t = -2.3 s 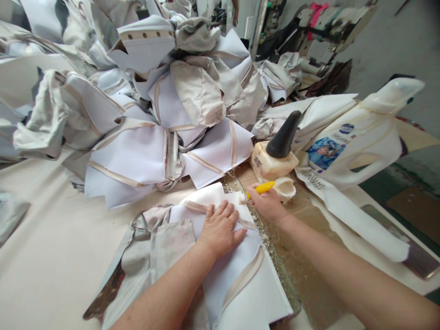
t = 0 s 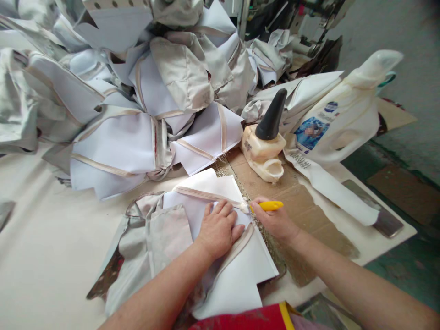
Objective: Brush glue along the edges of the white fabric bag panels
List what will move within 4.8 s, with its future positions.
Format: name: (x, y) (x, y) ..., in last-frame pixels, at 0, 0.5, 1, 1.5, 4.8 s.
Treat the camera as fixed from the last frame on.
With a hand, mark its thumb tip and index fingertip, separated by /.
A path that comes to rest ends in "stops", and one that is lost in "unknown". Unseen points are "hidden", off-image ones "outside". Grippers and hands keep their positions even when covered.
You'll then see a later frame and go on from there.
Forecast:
yellow-handled glue brush: (265, 206) (279, 215) (288, 241) (296, 274) hidden
white bag panel with grey lining: (189, 247) (191, 247) (190, 246) (187, 245) outside
white bag panel with grey lining: (117, 151) (117, 151) (117, 151) (117, 151) (100, 170)
left hand: (244, 227)/(238, 220) (246, 237)/(240, 217) (245, 238)/(240, 214) (246, 238)/(240, 214) (27, 188)/(36, 190)
right hand: (255, 203)/(256, 212) (264, 210)/(267, 222) (270, 233)/(276, 247) (279, 263)/(284, 281) unknown

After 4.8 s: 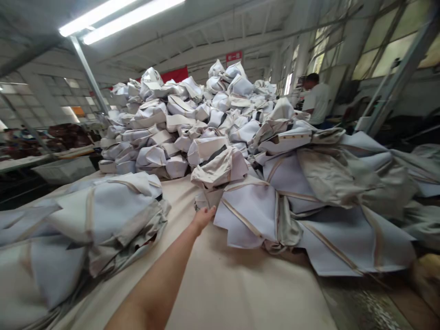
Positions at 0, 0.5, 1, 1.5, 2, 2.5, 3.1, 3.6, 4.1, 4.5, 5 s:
white bag panel with grey lining: (253, 215) (257, 238) outside outside outside outside outside outside outside outside outside
left hand: (210, 205)/(209, 207) (251, 207)/(246, 200) outside (301, 278)/(295, 267) outside outside outside outside outside outside unknown

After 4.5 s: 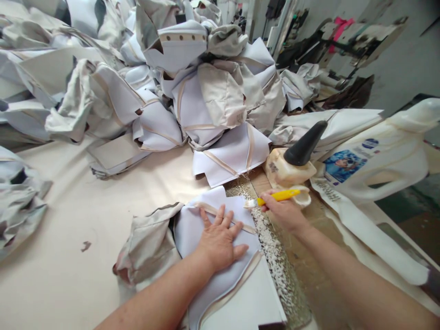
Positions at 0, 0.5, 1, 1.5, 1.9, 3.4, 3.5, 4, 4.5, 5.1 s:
yellow-handled glue brush: (274, 197) (266, 200) (270, 218) (273, 227) (276, 235) outside outside outside (302, 263) (260, 194)
white bag panel with grey lining: (201, 261) (200, 265) (199, 269) (198, 269) (197, 268) (197, 261) (198, 262) (198, 262) (203, 277) (208, 255)
right hand: (264, 193)/(263, 201) (256, 198)/(259, 208) (260, 213)/(264, 224) (262, 219)/(265, 231) (266, 228)/(270, 241) (288, 311)/outside outside outside (284, 254)/(282, 264) (252, 192)/(254, 201)

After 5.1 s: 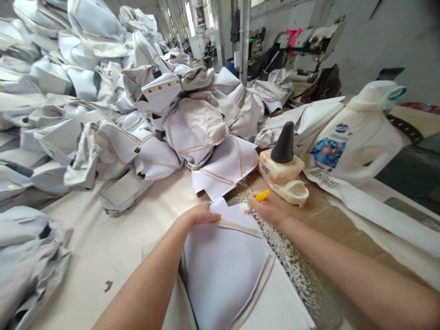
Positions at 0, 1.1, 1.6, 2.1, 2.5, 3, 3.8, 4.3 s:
yellow-handled glue brush: (257, 199) (370, 223) (297, 218) (277, 207) (264, 199) (284, 222) (298, 241) (310, 257)
white bag panel with grey lining: (223, 270) (221, 302) (231, 298) (229, 286) (227, 286) (227, 291) (227, 295) (225, 292)
left hand: (219, 218)/(216, 211) outside (269, 256)/(260, 237) (270, 256)/(259, 230) (270, 251)/(257, 227) (279, 262)/(273, 257) (278, 262)/(274, 256) (297, 303)/(294, 282)
right hand: (250, 198)/(254, 206) (350, 213)/(342, 218) (284, 214)/(284, 224) unknown

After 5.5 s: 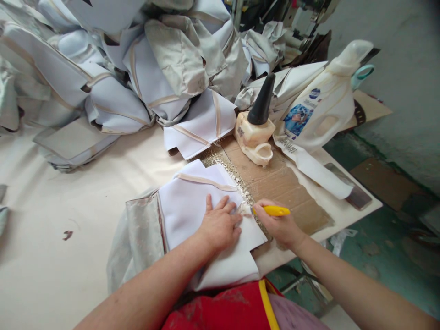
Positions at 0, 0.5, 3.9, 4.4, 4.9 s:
yellow-handled glue brush: (268, 211) (268, 204) hidden (152, 205) (132, 191)
white bag panel with grey lining and black band: (38, 78) (38, 78) outside outside (63, 272)
left hand: (241, 230)/(244, 221) (241, 231)/(244, 221) outside outside (39, 227)/(41, 231)

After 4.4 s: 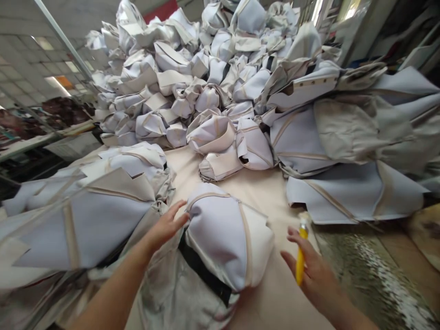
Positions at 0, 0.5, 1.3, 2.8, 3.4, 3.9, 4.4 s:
yellow-handled glue brush: (301, 255) (260, 219) outside outside outside outside outside
white bag panel with grey lining and black band: (210, 252) (215, 258) (319, 309) (320, 283) (315, 287) (303, 292) (299, 294)
left hand: (188, 211)/(186, 202) (201, 209)/(198, 212) (341, 233)/(322, 221) (385, 286)/(375, 266) (383, 286)/(373, 265) (385, 290)/(371, 265) (384, 291)/(370, 265)
right hand: (285, 253)/(286, 238) (253, 227)/(254, 218) outside outside outside outside outside

